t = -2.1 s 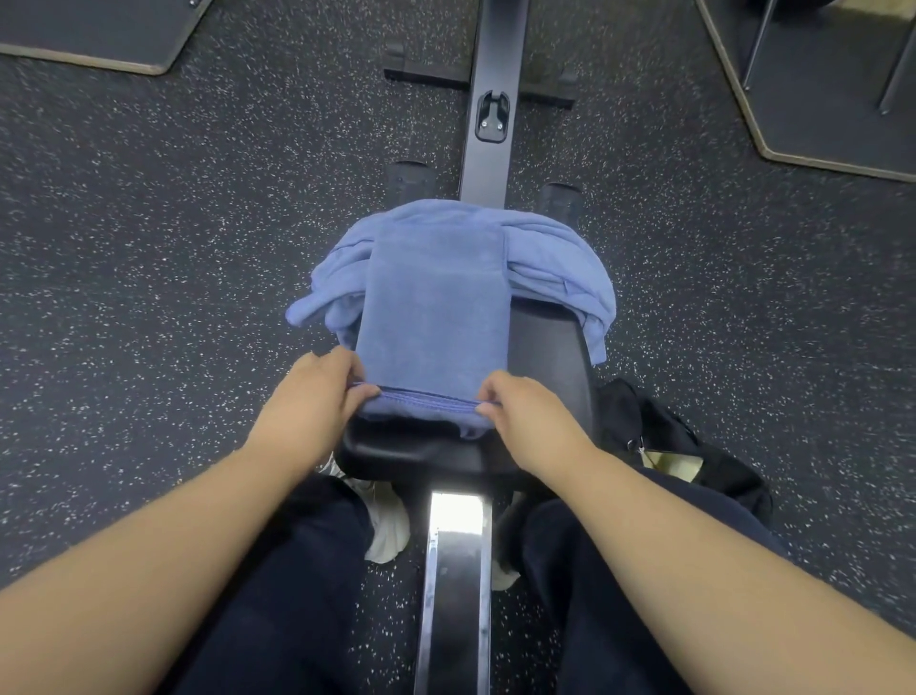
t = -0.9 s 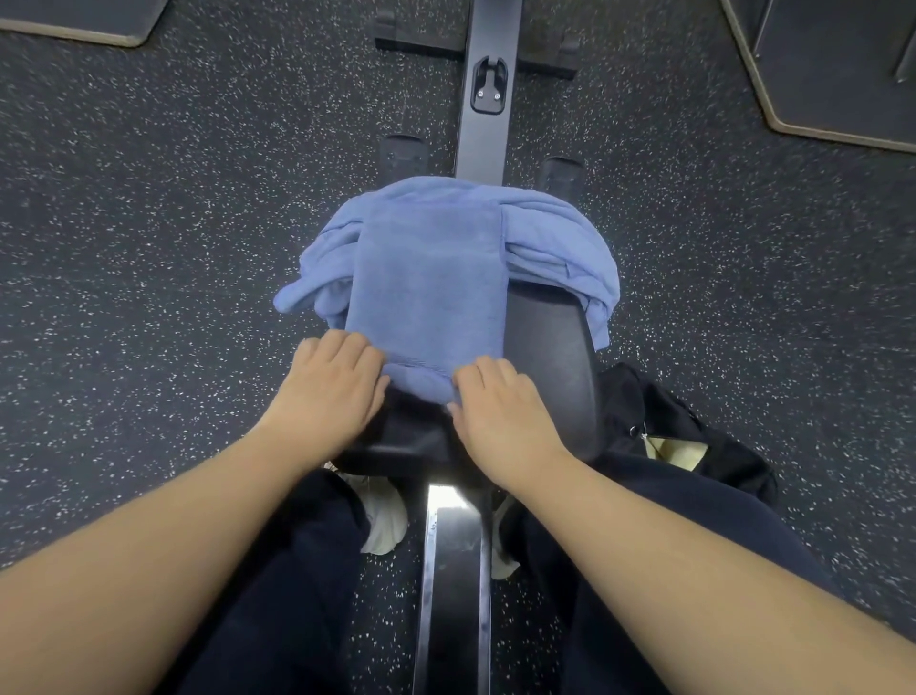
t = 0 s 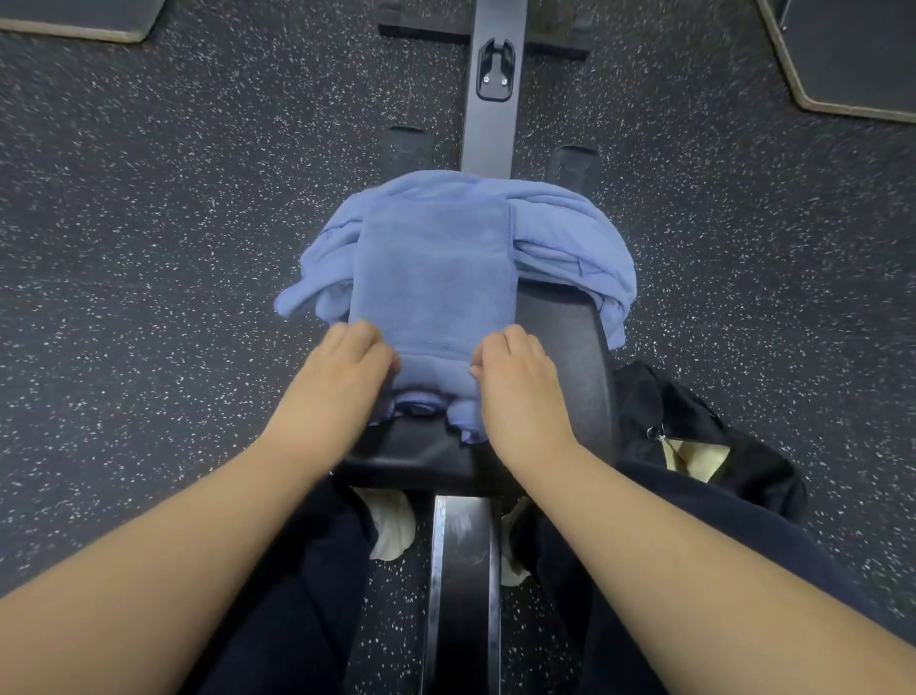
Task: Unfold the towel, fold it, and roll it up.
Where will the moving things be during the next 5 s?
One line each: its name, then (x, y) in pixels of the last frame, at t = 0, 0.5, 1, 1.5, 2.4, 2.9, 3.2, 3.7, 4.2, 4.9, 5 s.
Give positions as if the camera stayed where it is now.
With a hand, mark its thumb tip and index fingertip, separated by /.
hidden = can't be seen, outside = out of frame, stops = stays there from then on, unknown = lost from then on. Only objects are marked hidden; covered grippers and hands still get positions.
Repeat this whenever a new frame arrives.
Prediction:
blue microfiber towel: (435, 301) (432, 292) (434, 285) (434, 279) (435, 269) (432, 263) (434, 261) (434, 260) (425, 269) (425, 361) (424, 357)
left hand: (379, 377)/(382, 369) (384, 365)/(384, 345) (393, 311)/(378, 331) (397, 338)/(388, 326) (401, 282)/(401, 282) (397, 293)/(401, 270) (387, 293)/(404, 266) (380, 294)/(411, 256) (353, 308)/(389, 268) (341, 393)/(386, 364) (348, 377)/(385, 353)
right hand: (490, 382)/(485, 370) (474, 424)/(475, 376) (475, 332)/(490, 344) (506, 341)/(482, 339) (483, 283)/(477, 271) (477, 316)/(468, 289) (491, 307)/(470, 274) (484, 298)/(466, 257) (500, 318)/(473, 262) (481, 404)/(456, 362) (474, 392)/(458, 352)

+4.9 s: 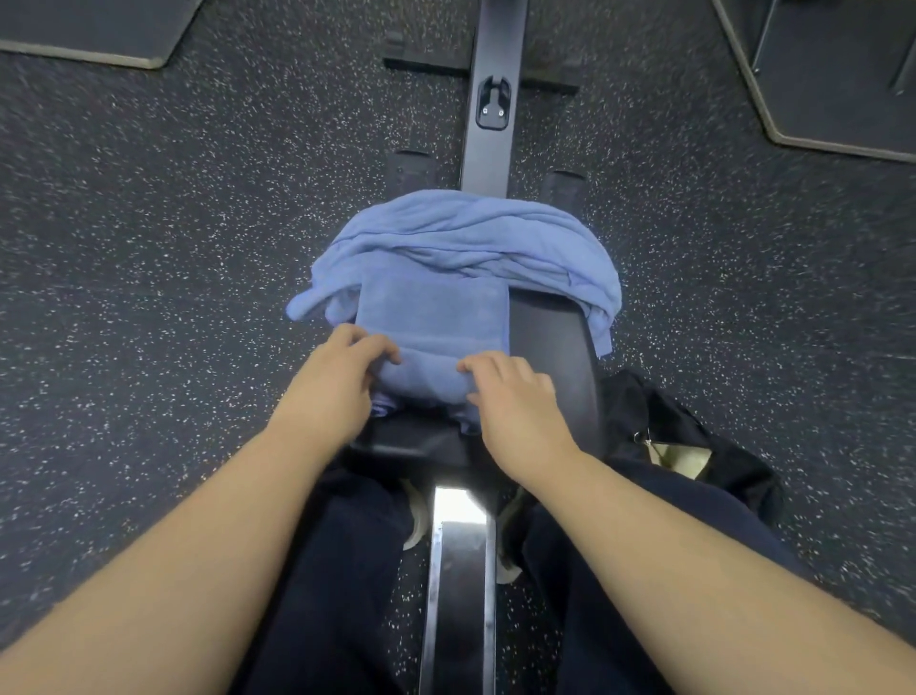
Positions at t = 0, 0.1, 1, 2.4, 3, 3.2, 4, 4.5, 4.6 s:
blue microfiber towel: (429, 355) (428, 352) (430, 329) (428, 286) (490, 332) (513, 344) (526, 352) stops
left hand: (354, 383)/(394, 358) (359, 369)/(393, 349) (405, 344)/(404, 318) (410, 312)/(405, 267) (486, 322)/(501, 279) (499, 347)/(526, 303) (464, 365)/(460, 324) (449, 295)/(448, 255) (444, 277)/(443, 248)
right hand: (480, 395)/(458, 357) (474, 384)/(459, 348) (465, 349)/(459, 336) (454, 297)/(453, 271) (491, 321)/(506, 304) (519, 335)/(520, 294) (504, 343)/(520, 312) (507, 277)/(518, 250) (504, 262)/(505, 248)

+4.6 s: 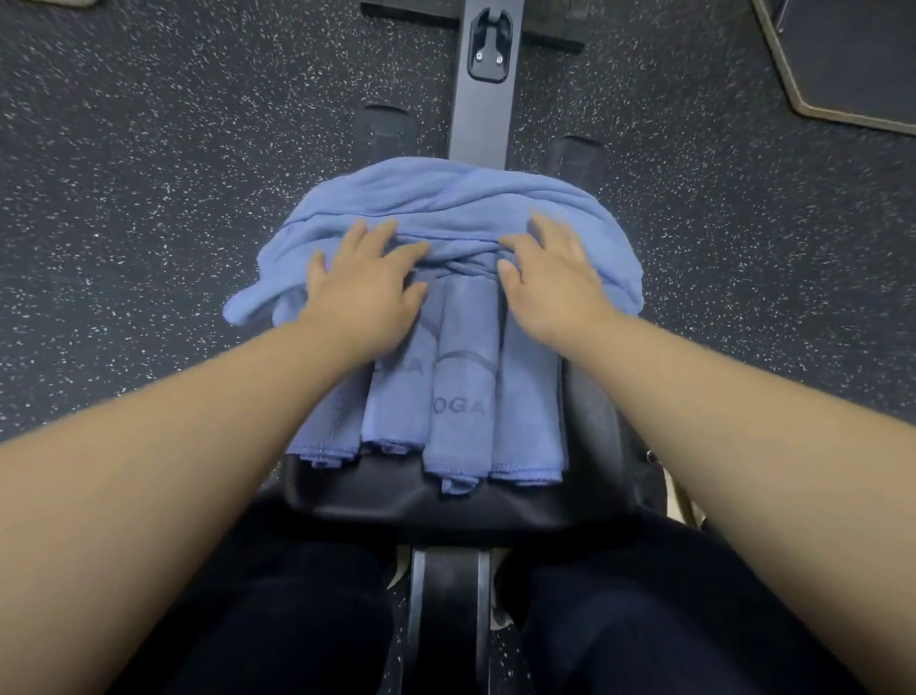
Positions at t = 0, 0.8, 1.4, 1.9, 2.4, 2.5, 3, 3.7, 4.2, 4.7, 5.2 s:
blue Yoga Fitness towel: (451, 206) (447, 194) outside hidden hidden hidden hidden hidden hidden hidden hidden
left hand: (423, 275)/(423, 236) (332, 176)/(342, 171) outside unknown
right hand: (504, 255)/(504, 235) (572, 215)/(550, 194) outside/(890, 15) unknown

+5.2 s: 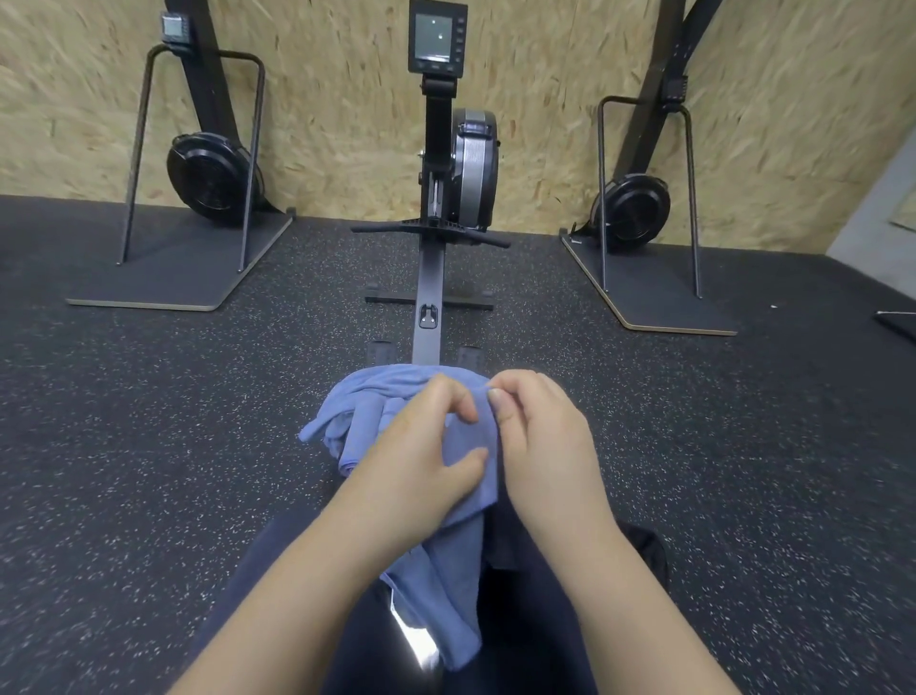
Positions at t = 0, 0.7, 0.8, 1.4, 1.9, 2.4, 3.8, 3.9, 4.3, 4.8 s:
blue Yoga Fitness towel: (458, 523) (459, 512) (463, 513) (430, 495) (449, 522) (450, 526) (483, 461) (483, 462) (485, 477) (482, 468)
left hand: (486, 443)/(472, 422) (461, 407)/(478, 409) (472, 409)/(483, 396) (419, 377)/(417, 378) (456, 389)/(475, 401) (462, 401)/(461, 414) (330, 361)/(338, 353) (329, 355)/(340, 363) (359, 414)/(375, 413) (346, 372)/(332, 383)
right hand: (494, 391)/(482, 399) (498, 397)/(502, 377) (494, 405)/(503, 368) (446, 427)/(464, 391) (477, 392)/(466, 398) (472, 408)/(432, 401) (667, 370)/(641, 357) (665, 371)/(641, 358) (649, 376)/(622, 366) (642, 382)/(620, 381)

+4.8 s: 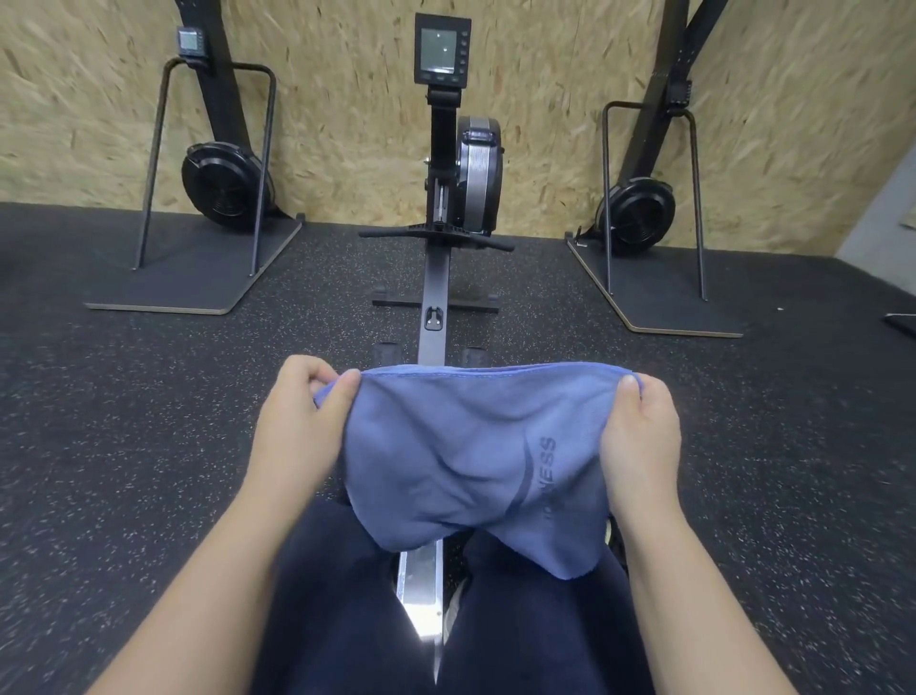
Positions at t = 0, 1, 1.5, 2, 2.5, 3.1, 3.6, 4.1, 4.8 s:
blue Yoga Fitness towel: (479, 456) (437, 497) (435, 493) (467, 485) (427, 374) (410, 402) (412, 371) (413, 364) (413, 389)
left hand: (355, 366)/(342, 377) (467, 381)/(463, 363) (462, 392)/(448, 392) (435, 437)/(439, 381) (376, 315)/(370, 303) (371, 342)/(366, 323) (375, 327)/(377, 323) (387, 314)/(389, 311) (408, 410)/(406, 379)
right hand: (630, 376)/(610, 376) (473, 383)/(452, 381) (455, 400)/(439, 382) (505, 370)/(492, 370) (505, 292)/(496, 297) (454, 352)/(460, 344) (453, 329)/(454, 332) (448, 325)/(448, 331) (430, 377)/(428, 364)

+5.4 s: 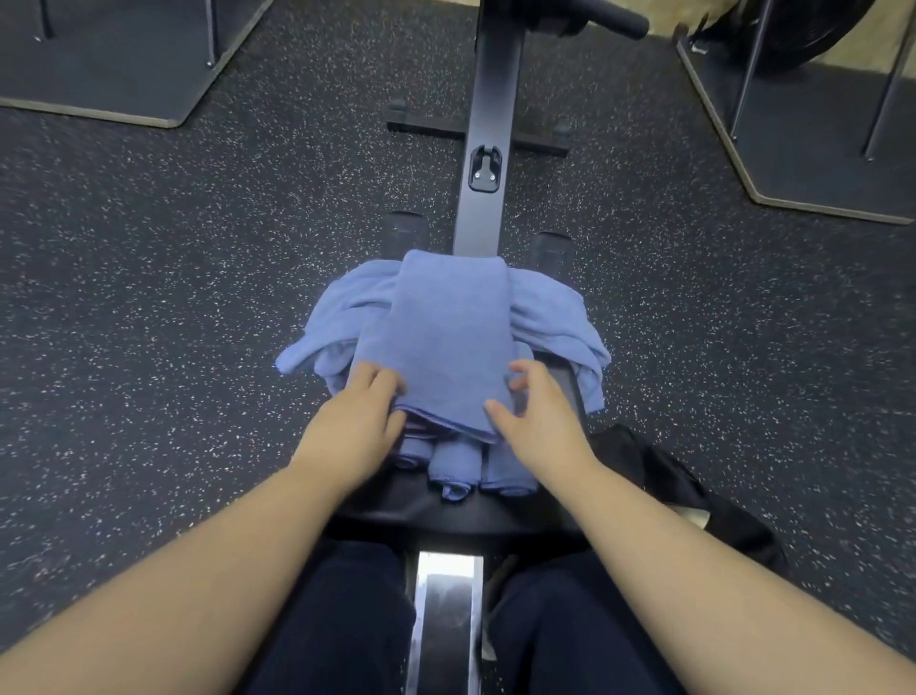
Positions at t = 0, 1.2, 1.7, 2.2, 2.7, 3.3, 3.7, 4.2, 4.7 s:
left hand: (400, 407)/(398, 390) (413, 446)/(414, 417) (417, 411)/(411, 410) (398, 405)/(383, 414) (394, 391)/(392, 400) (379, 424)/(390, 426) (408, 459)/(394, 428) (405, 398)/(381, 406) (405, 379)/(365, 389)
right hand: (487, 400)/(507, 359) (502, 382)/(486, 363) (456, 418)/(456, 408) (497, 412)/(493, 402) (492, 405)/(491, 401) (494, 414)/(506, 402) (508, 449)/(494, 429) (503, 433)/(497, 420) (517, 406)/(499, 396)

